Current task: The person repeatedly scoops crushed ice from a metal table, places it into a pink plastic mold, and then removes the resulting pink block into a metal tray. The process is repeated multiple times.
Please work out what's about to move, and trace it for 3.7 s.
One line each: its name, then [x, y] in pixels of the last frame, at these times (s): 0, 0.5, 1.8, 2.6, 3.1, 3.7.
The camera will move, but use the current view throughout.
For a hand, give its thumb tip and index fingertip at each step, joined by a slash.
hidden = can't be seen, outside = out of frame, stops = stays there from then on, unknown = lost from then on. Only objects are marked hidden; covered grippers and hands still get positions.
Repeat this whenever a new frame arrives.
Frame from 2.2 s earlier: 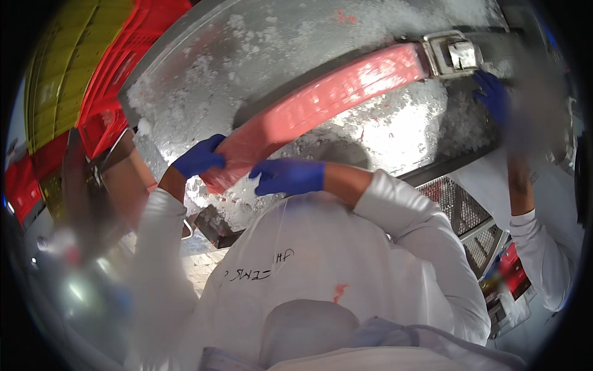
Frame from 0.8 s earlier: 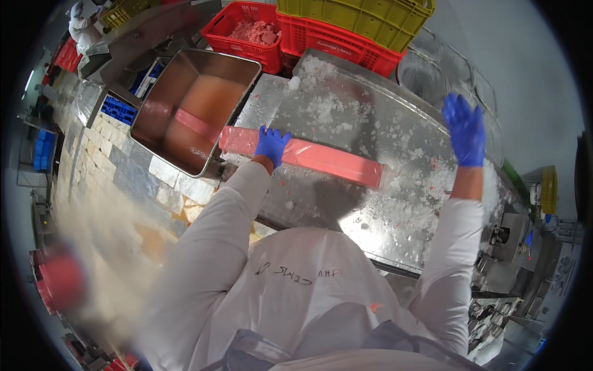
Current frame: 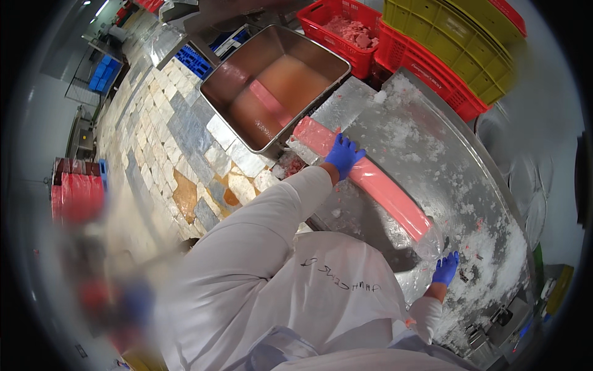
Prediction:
long pink block: [369, 174] [376, 176] [267, 118] [256, 114] stops
clear plastic sleeve: [372, 177] [375, 177] [307, 145] [373, 205] [338, 261] [396, 237]
left hand: [350, 163]/[362, 152] [350, 163]/[363, 152] [349, 170]/[346, 163] [348, 223]/[360, 202] [337, 271]/[346, 276] [392, 241]/[400, 223]
right hand: [450, 254]/[454, 248] [440, 246]/[438, 243] [382, 260]/[386, 246] [397, 233]/[392, 227] [410, 253]/[419, 245] [384, 278]/[398, 254]

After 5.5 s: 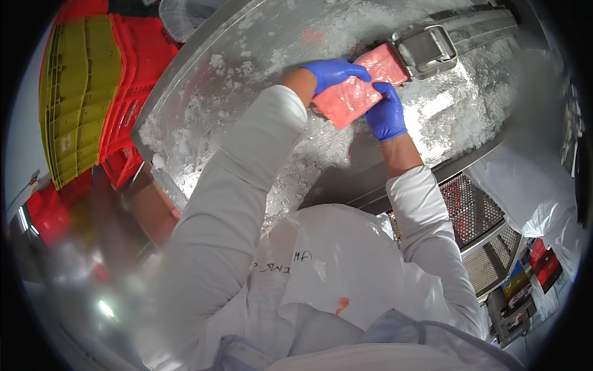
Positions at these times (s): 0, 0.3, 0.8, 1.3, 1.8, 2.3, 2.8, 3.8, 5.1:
long pink block: [361, 86] [356, 93] [246, 160] [228, 187] [239, 189] [183, 235] [189, 237] [189, 218] [189, 218]
clear plastic sleeve: [361, 86] [359, 92] [231, 169] [221, 195] [244, 186] [190, 255] [198, 256] [200, 262] [216, 232]
left hand: [370, 77]/[362, 76] [357, 91]/[357, 92] [237, 189]/[218, 162] [225, 202]/[201, 184] [241, 201]/[214, 183] [192, 231]/[182, 224] [199, 229]/[195, 224] [203, 245]/[197, 242] [213, 243]/[212, 239]
right hand: [379, 84]/[367, 76] [363, 101]/[346, 90] [278, 150]/[274, 131] [296, 159]/[304, 138] [335, 159]/[338, 160] [210, 255]/[199, 244] [235, 264]/[215, 260] [238, 287]/[210, 284] [249, 200]/[230, 205]

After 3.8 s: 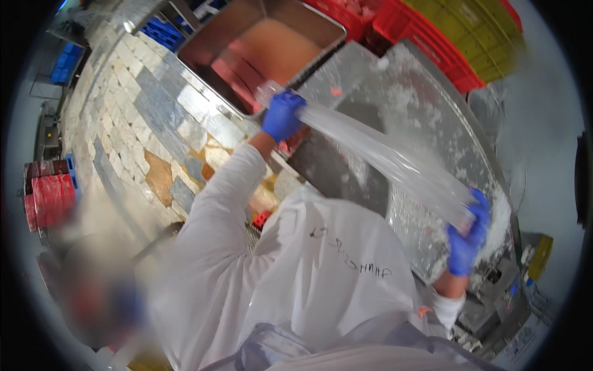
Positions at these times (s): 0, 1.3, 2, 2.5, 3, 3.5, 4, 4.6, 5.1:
clear plastic sleeve: [375, 148] [395, 159] [396, 185] [411, 186] [409, 184] [433, 211] hidden hidden hidden
left hand: [300, 115]/[305, 107] [340, 140]/[341, 137] [369, 174]/[347, 178] [412, 186]/[391, 180] [399, 187]/[408, 165] [399, 202]/[415, 186] [380, 207]/[387, 203] [443, 188]/[440, 180] [455, 214]/[449, 199]
right hand: [444, 224]/[460, 205] [458, 202]/[458, 191] [446, 206]/[452, 201] [430, 212]/[429, 175] [401, 199]/[410, 183] [433, 238]/[456, 226] [427, 236]/[425, 228] [431, 248]/[427, 243] [452, 217]/[445, 212]

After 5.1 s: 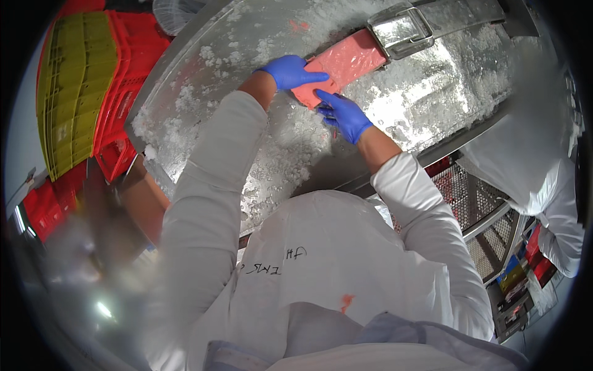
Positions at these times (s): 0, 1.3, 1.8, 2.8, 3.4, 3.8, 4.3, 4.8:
long pink block: [339, 66] [294, 87] [294, 84] [212, 189] [200, 205] [162, 245] [161, 249] [161, 249]
clear plastic sleeve: [339, 66] [323, 77] [315, 81] [225, 172] [215, 179] [174, 217] [185, 221] [210, 207]
left hand: [325, 76]/[308, 71] [286, 108]/[271, 85] [313, 108]/[295, 85] [206, 193]/[192, 180] [211, 201]/[190, 184] [184, 210]/[169, 204] [193, 209]/[188, 204] [202, 207]/[198, 202]
right hand: [328, 86]/[321, 90] [365, 96]/[353, 98] [312, 96]/[308, 96] [297, 150]/[305, 126] [290, 159]/[292, 158] [186, 221]/[179, 210] [204, 226]/[188, 219] [239, 185]/[240, 181]

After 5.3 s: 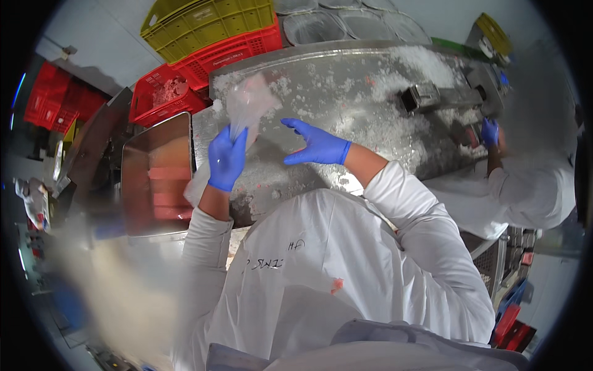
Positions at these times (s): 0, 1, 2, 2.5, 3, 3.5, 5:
clear plastic sleeve: [243, 113] [409, 145] [289, 143] [307, 152] [301, 162] [445, 82] hidden
left hand: [248, 133]/[247, 130] [298, 141]/[298, 135] [234, 132]/[254, 102] [299, 153]/[307, 145] [295, 162]/[295, 149] [288, 167]/[289, 153] [256, 211]/[253, 200]
right hand: [286, 156]/[282, 120] [378, 143]/[376, 141] [330, 176]/[325, 165] [303, 169]/[304, 141] [310, 185]/[305, 177] [424, 75]/[455, 39] [377, 210]/[389, 190]

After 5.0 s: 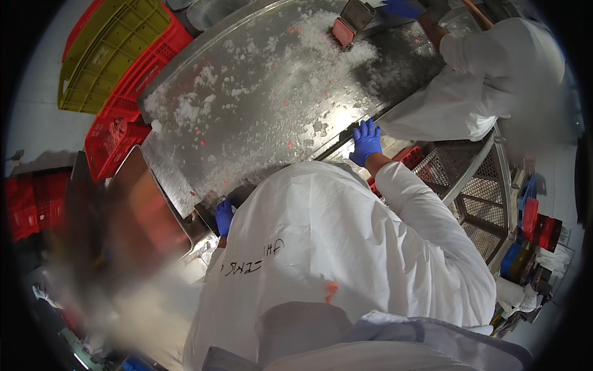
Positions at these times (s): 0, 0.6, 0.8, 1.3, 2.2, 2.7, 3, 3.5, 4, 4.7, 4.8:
long pink block: [342, 32] [342, 32] [342, 32] [327, 24] [307, 30] [235, 77] [215, 111] [211, 143] [133, 226] [128, 240] [128, 240]
clear plastic sleeve: hidden [330, 23] [330, 23] [328, 20] [306, 27] [233, 70] [213, 110] [223, 140] [155, 195] [162, 77] [153, 28]
left hand: [238, 207]/[231, 198] [259, 149]/[253, 146] [278, 109]/[272, 108] [326, 28]/[316, 32] [310, 59]/[310, 66] [235, 143]/[215, 124] [227, 149]/[209, 137] [236, 153]/[217, 130] [188, 181]/[180, 171] [189, 129]/[173, 115] [182, 98]/[169, 86]
right hand: [353, 155]/[357, 130] [349, 123]/[349, 108] [342, 92]/[340, 86] [337, 48]/[330, 51] [314, 65]/[303, 70] [280, 59]/[282, 52] [298, 93]/[292, 92] [327, 101]/[322, 100] [203, 175]/[199, 173] unknown

